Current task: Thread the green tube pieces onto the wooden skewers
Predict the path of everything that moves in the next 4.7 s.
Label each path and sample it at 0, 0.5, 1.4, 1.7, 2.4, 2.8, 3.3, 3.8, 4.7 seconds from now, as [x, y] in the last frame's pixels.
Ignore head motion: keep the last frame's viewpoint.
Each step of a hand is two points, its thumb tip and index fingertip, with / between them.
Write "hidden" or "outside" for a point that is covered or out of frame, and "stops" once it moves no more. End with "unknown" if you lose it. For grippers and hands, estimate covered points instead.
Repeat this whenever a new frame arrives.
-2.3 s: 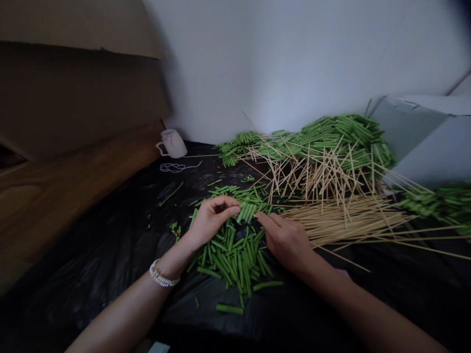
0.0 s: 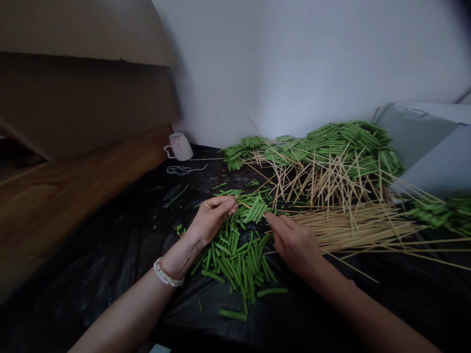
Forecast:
wooden skewer with green pieces: [262, 213] [261, 216] [261, 214] [272, 205] [271, 206] [270, 206] [266, 210] [264, 213] [262, 216]
green tube piece: hidden hidden hidden hidden hidden [243, 225] [238, 203] [238, 202] [245, 210]
left hand: [236, 201]/[236, 201] [239, 205]/[239, 204] [243, 207]/[244, 207] [241, 207]/[242, 204] [234, 233]/[242, 234] [240, 228]/[245, 228] [240, 205]/[239, 203] [239, 204]/[239, 200] [247, 214]/[246, 210]
right hand: [277, 226]/[264, 215] [276, 228]/[263, 217] [276, 226]/[263, 216] [284, 218]/[273, 206] [283, 217]/[273, 207] [283, 218]/[272, 207] [279, 222]/[269, 211] [278, 225]/[266, 214] [275, 227]/[264, 217]

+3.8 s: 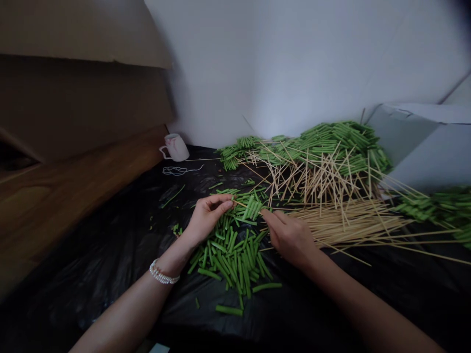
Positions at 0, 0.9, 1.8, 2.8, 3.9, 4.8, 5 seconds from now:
wooden skewer with green pieces: [258, 211] [257, 214] [250, 221] [255, 216] [256, 214] stops
green tube piece: [233, 201] [240, 209] [238, 221] [243, 213] [244, 211] hidden hidden
left hand: [235, 202]/[235, 199] [242, 212]/[241, 208] [244, 221]/[248, 199] [239, 206]/[238, 205] [243, 211]/[243, 204] [234, 203]/[234, 197] [234, 203]/[234, 198]
right hand: [272, 222]/[261, 212] [270, 224]/[259, 215] [263, 230]/[253, 220] [268, 225]/[257, 215] [269, 224]/[259, 214] stops

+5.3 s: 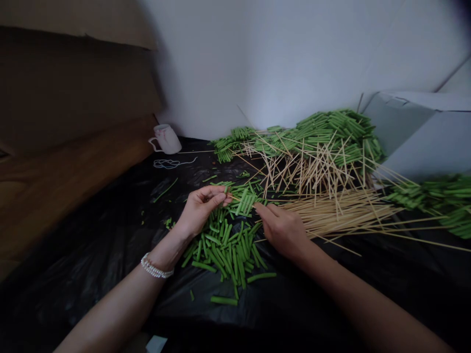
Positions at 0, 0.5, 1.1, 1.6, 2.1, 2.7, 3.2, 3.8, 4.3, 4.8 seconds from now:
green tube piece: [227, 194] [228, 197] [230, 197] [232, 198] [231, 198] [233, 199] [237, 205] [237, 202] hidden hidden
left hand: [228, 197]/[228, 191] [228, 198]/[229, 192] [232, 201]/[232, 196] [233, 202]/[233, 197] [232, 200]/[231, 195] [232, 203]/[234, 195] [237, 207]/[240, 200] [237, 207]/[238, 193] [241, 218]/[247, 210] [233, 205]/[235, 205]
right hand: [265, 214]/[254, 205] [265, 215]/[253, 206] [265, 216]/[254, 207] [266, 216]/[254, 207] [263, 215]/[252, 206] [266, 218]/[254, 208] [261, 218]/[251, 210] [263, 216]/[252, 207] [269, 208]/[261, 198] [269, 208]/[259, 198]

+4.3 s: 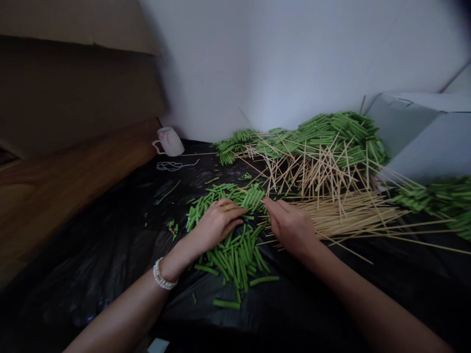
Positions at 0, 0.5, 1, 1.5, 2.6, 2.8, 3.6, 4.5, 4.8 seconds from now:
wooden skewer with green pieces: [260, 200] [259, 201] [255, 204] [255, 205] [254, 207] stops
green tube piece: hidden [237, 205] [227, 198] [227, 200] [229, 199] stops
left hand: [244, 220]/[249, 212] [236, 207]/[238, 207] [229, 196]/[232, 192] [230, 196]/[234, 194] [230, 198]/[232, 199] [231, 198]/[232, 200] [233, 200]/[235, 202] [238, 207]/[237, 202] [238, 207]/[235, 205]
right hand: [272, 210]/[263, 200] [272, 211]/[262, 200] [268, 214]/[258, 205] [268, 216]/[257, 207] stops

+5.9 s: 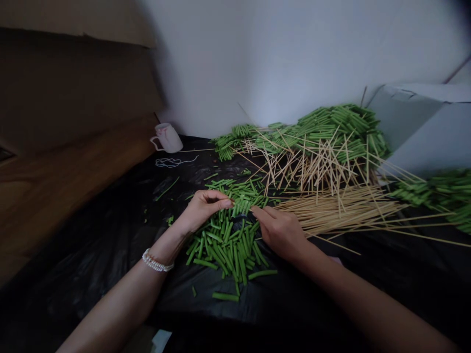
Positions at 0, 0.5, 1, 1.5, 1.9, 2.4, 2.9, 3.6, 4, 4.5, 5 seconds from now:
left hand: [233, 203]/[232, 204] [234, 201]/[233, 203] [234, 200]/[233, 203] [236, 201]/[234, 205] [238, 205]/[236, 210] [237, 207]/[237, 206] [238, 206]/[237, 209] [236, 207]/[236, 201] [233, 201]/[231, 202] [234, 203]/[234, 199] [231, 198]/[232, 194]

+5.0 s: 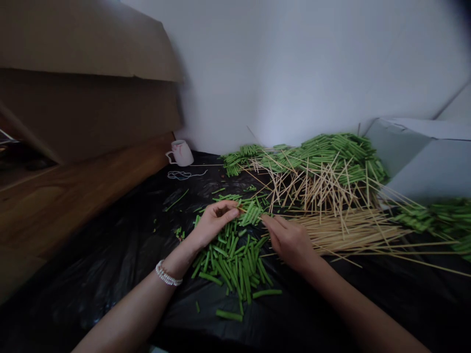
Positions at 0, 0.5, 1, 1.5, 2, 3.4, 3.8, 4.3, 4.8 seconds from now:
wooden skewer with green pieces: [258, 217] [256, 222] [255, 222] [267, 207] [269, 210] [263, 213] [264, 212] [262, 217] [260, 207]
green tube piece: hidden hidden hidden hidden [250, 214] [240, 197] [240, 199] [243, 207] [224, 188]
left hand: [240, 212]/[241, 209] [238, 212]/[239, 212] [240, 216]/[240, 214] [251, 224]/[252, 221] [250, 223]/[251, 218] [240, 201]/[241, 197] [240, 202]/[239, 199] [244, 209]/[242, 206] [226, 189]/[224, 188]
right hand: [271, 227]/[261, 217] [270, 231]/[258, 222] [268, 232]/[256, 224] [279, 219]/[269, 208] [281, 220]/[270, 208] [278, 225]/[266, 214] [279, 225]/[266, 214] [278, 229]/[264, 219] [288, 222]/[270, 209]

